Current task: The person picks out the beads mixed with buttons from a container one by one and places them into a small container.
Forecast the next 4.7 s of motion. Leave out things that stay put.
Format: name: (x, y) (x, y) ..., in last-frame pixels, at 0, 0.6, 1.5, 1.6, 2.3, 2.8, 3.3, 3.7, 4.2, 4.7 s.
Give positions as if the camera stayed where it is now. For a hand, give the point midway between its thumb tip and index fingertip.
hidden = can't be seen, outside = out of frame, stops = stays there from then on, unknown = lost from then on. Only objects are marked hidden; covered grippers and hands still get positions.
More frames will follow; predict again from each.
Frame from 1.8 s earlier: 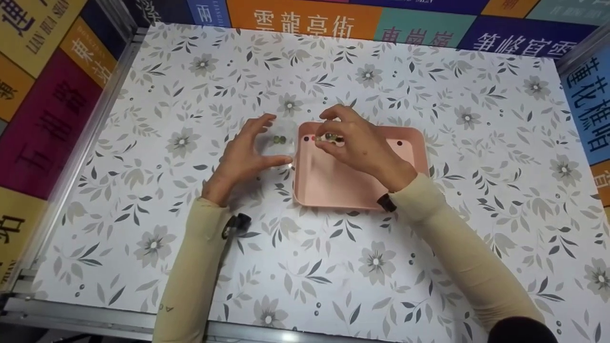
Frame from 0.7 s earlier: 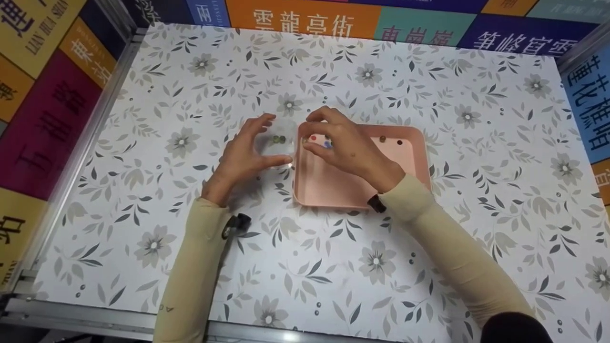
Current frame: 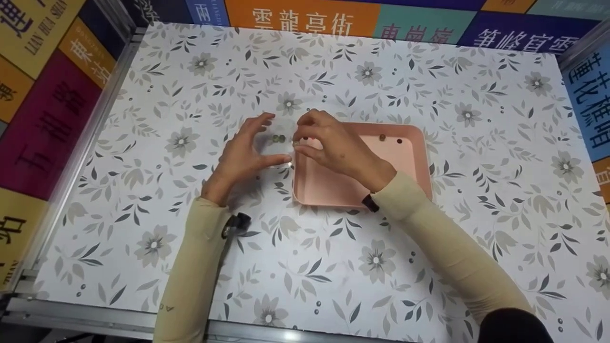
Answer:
right hand: (301, 143) (296, 147) (296, 147) (296, 147) (301, 145) (312, 138) (329, 137) (339, 137) (352, 134) (366, 130)

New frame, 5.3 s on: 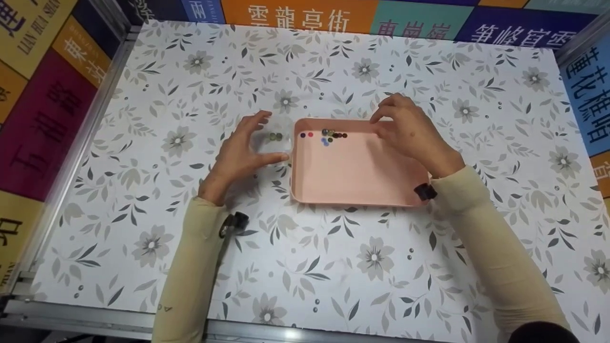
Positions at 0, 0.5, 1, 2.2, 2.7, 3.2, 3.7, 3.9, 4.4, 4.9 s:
pink rectangular tray: (358, 163) (358, 163) (358, 163) (366, 165) (371, 165) stops
right hand: (378, 123) (388, 128) (385, 131) (399, 132) (411, 135) (418, 136) (423, 139) (426, 142) (425, 143) (422, 148)

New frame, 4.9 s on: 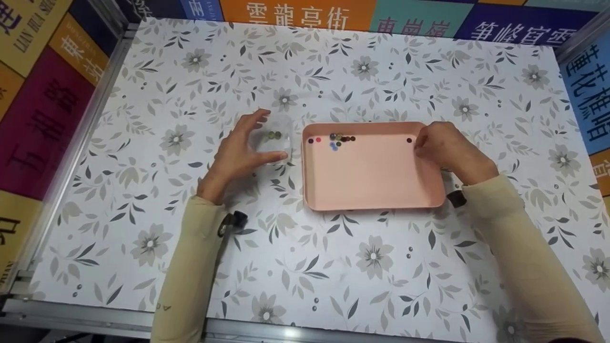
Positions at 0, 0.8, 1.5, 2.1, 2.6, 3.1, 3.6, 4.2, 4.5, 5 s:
small translucent greenish bead: hidden (411, 148) (409, 145) (404, 132) (397, 126) (387, 126) (376, 127) (364, 129) (359, 129) (351, 129)
right hand: (421, 146) (417, 147) (417, 143) (410, 131) (403, 126) (393, 126) (382, 126) (370, 127) (365, 127) (355, 128)

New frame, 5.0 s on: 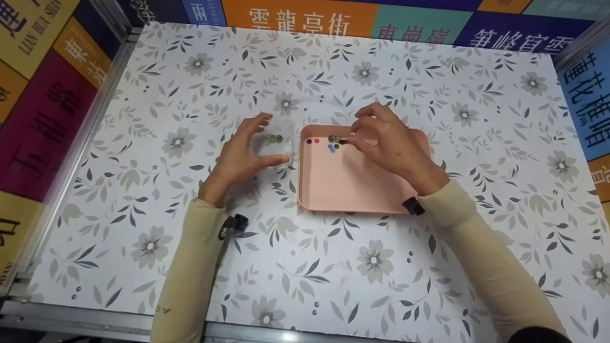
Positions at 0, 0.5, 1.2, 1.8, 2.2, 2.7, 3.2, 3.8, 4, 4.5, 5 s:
small translucent greenish bead: (352, 133) (344, 134) (333, 135) (327, 136) (323, 136) (317, 138) (312, 138) (303, 139) (299, 139) (293, 139) (288, 141)
right hand: (356, 132) (350, 132) (338, 134) (331, 136) (327, 136) (322, 136) (317, 134) (308, 137) (304, 138) (298, 139) (294, 141)

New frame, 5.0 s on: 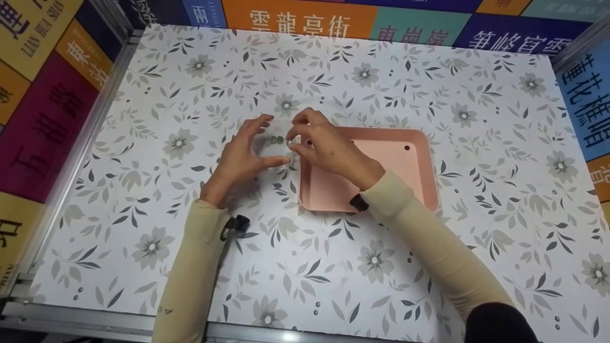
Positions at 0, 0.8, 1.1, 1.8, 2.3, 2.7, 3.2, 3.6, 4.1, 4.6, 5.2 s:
right hand: (295, 141) (296, 142) (296, 142) (302, 138) (313, 135) (322, 134) (335, 131) (339, 132) (341, 136) stops

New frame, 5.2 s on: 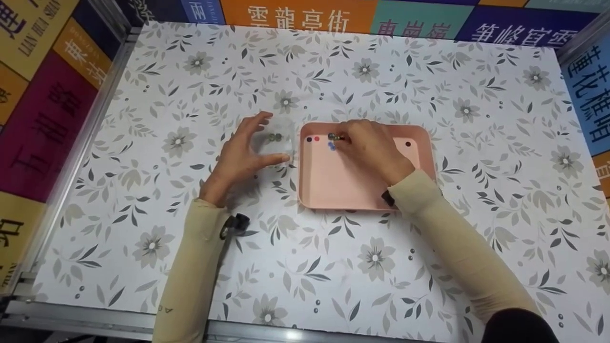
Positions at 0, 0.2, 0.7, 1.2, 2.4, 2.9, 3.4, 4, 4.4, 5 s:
small olive glass bead: (332, 136) (332, 136) (332, 136) (332, 136) (333, 132) (331, 131) (330, 130) (325, 129) (322, 130) (315, 128)
right hand: (339, 136) (339, 136) (341, 137) (339, 134) (337, 130) (335, 129) (334, 128) (331, 126) (328, 127) (323, 127)

